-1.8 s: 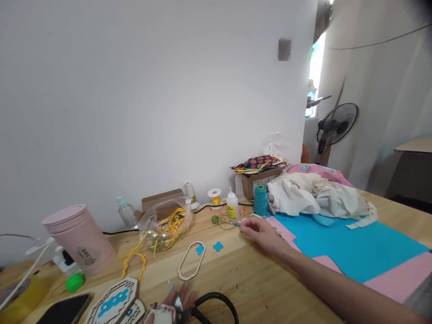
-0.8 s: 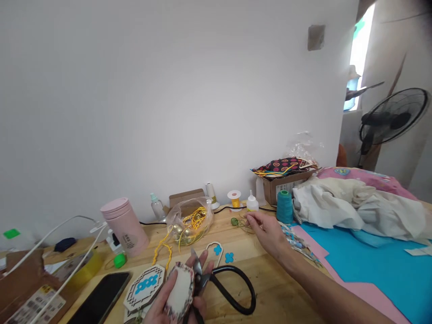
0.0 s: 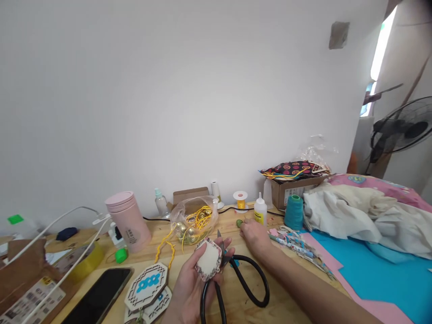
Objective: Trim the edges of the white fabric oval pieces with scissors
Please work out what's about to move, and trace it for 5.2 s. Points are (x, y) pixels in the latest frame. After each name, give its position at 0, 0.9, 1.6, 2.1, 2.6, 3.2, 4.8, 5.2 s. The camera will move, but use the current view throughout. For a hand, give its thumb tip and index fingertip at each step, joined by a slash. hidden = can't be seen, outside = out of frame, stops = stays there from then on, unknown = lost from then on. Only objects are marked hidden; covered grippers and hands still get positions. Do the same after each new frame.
right hand: (244, 229)/(242, 231) (298, 231)/(295, 235) (289, 225)/(291, 230) (261, 235)/(262, 240) (253, 210)/(261, 218) (254, 214)/(257, 209) (269, 240)/(258, 240) (270, 240)/(254, 236)

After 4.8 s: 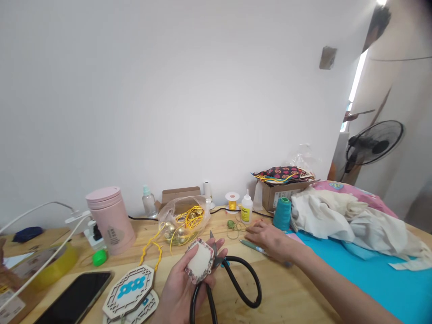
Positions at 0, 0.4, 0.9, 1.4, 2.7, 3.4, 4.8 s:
black-handled scissors: (217, 261) (217, 260) (217, 258) (214, 254) (202, 253) (214, 255) (248, 239)
white oval piece with patterned fabric edge: (200, 261) (200, 261) (200, 260) (197, 259) (185, 256) (195, 258) (210, 233)
left hand: (203, 243)/(212, 236) (204, 244)/(212, 239) (204, 243)/(212, 237) (200, 243)/(209, 236) (186, 243)/(196, 231) (197, 243)/(205, 232) (211, 238)/(218, 229)
right hand: (260, 240)/(249, 241) (260, 241)/(246, 236) (273, 228)/(269, 234) (266, 227)/(258, 226) (232, 245)/(229, 242) (226, 262)/(225, 258) (235, 242)/(236, 234)

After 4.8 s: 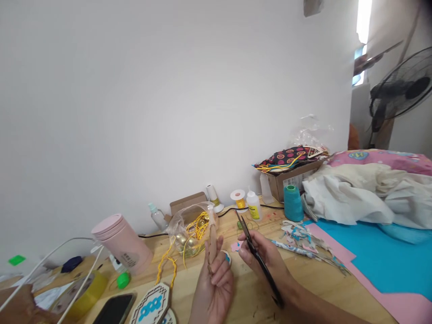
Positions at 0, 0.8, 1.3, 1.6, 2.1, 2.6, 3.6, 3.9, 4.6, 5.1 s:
black-handled scissors: (252, 247) (253, 241) (252, 244) (248, 237) (249, 243) (248, 244) (260, 250) stops
white oval piece with patterned fabric edge: (213, 245) (233, 256) (232, 257) (228, 257) (221, 261) (219, 264) (229, 266) (232, 270) stops
left hand: (215, 249)/(220, 239) (231, 253)/(242, 256) (234, 248)/(229, 236) (229, 247)/(221, 234) (233, 247)/(224, 241) (233, 248)/(228, 249) (244, 256)/(236, 248) (248, 255)/(242, 256) stops
right hand: (237, 253)/(239, 242) (241, 246)/(243, 233) (242, 245)/(240, 241) (245, 245)/(245, 235) (254, 250)/(248, 238) (254, 249)/(248, 240) (266, 259)/(260, 250) (270, 260)/(263, 249) stops

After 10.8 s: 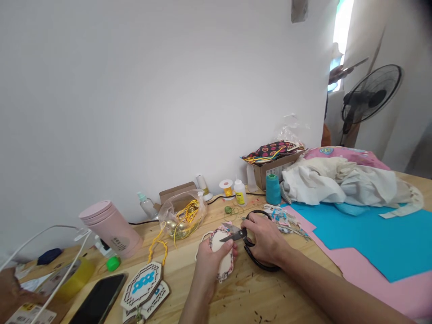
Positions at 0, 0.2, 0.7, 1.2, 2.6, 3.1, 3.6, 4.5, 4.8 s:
black-handled scissors: (242, 233) (242, 233) (243, 233) (244, 231) (247, 238) (248, 235) (251, 225) (241, 230) (242, 231)
white oval piece with patterned fabric edge: (223, 253) (222, 254) (222, 251) (222, 253) (231, 254) (231, 256) (224, 231) (223, 245) (221, 248)
left hand: (236, 238)/(231, 238) (236, 236)/(230, 242) (235, 236)/(229, 241) (235, 235)/(231, 242) (224, 225)/(234, 226) (235, 244)/(233, 233) (235, 234)/(231, 226) (222, 230)/(223, 224) (230, 236)/(226, 234)
right hand: (250, 239)/(243, 231) (250, 239)/(244, 231) (250, 238)/(244, 230) (249, 237)/(244, 229) (241, 233)/(232, 229) (238, 237)/(232, 232) (240, 230)/(237, 214) (247, 237)/(241, 228) (249, 236)/(243, 230)

